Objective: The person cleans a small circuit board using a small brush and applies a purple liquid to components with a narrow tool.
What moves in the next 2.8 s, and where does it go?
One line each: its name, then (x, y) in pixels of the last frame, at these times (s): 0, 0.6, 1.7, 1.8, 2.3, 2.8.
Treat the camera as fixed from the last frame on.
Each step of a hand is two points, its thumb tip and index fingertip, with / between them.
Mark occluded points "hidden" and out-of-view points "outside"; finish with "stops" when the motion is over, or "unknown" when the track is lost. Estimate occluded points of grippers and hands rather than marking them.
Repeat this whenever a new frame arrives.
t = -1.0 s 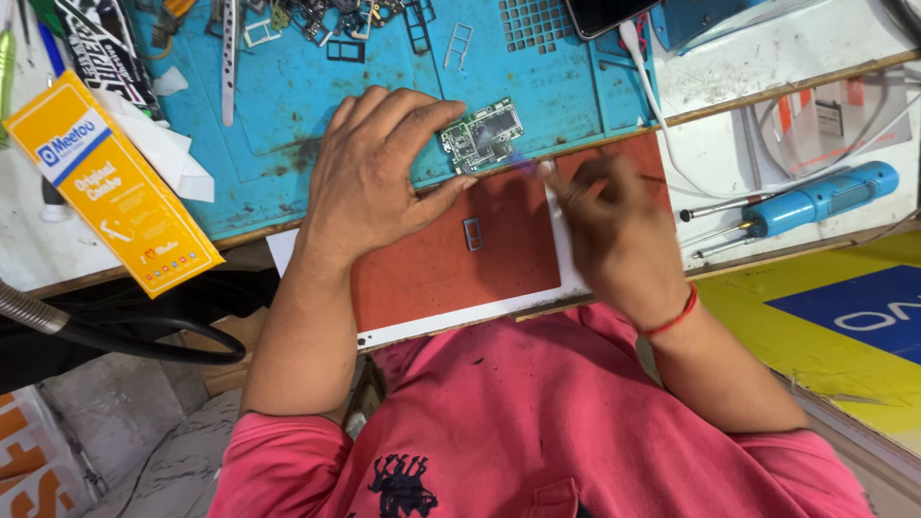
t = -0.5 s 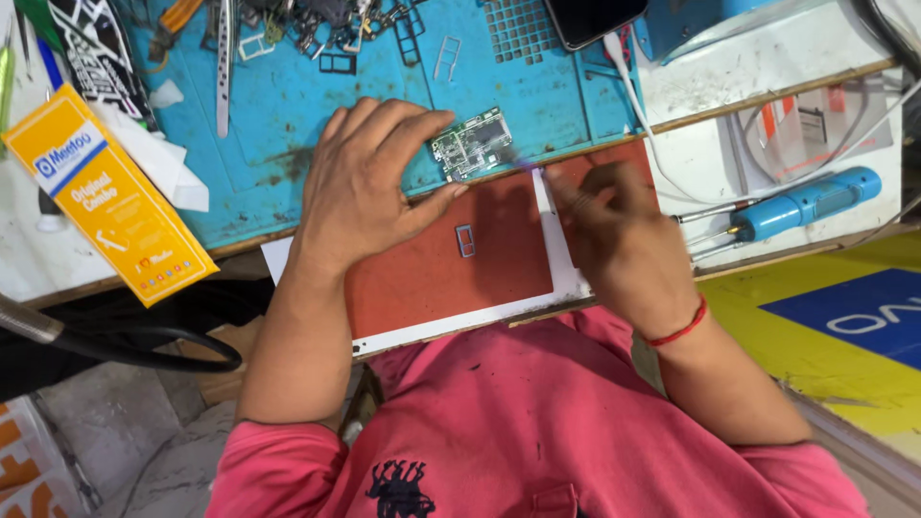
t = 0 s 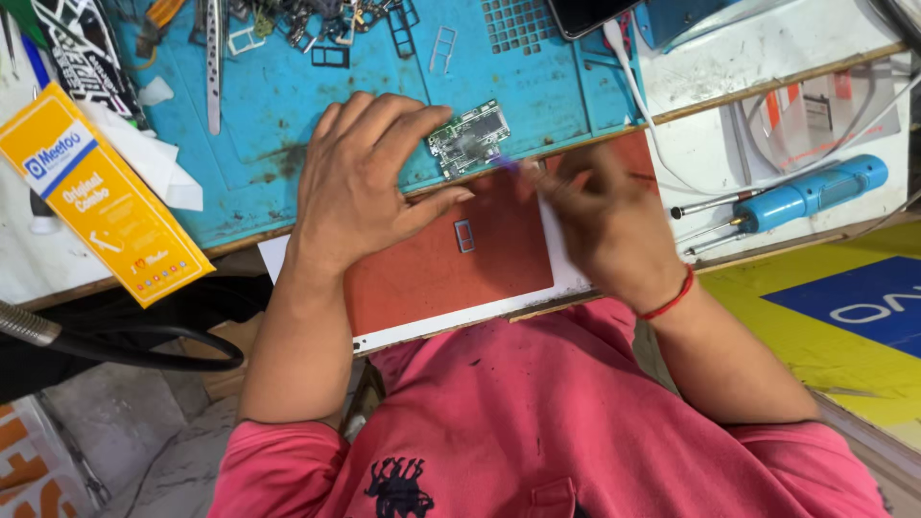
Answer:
small purple-handled brush: (511, 165) (519, 173) (486, 195) (509, 169) (500, 185) (497, 186)
right hand: (562, 197)/(527, 163) (561, 216)/(532, 177) (537, 222)/(504, 184) (547, 219)/(514, 180) (554, 228)/(514, 190) (554, 224)/(516, 186)

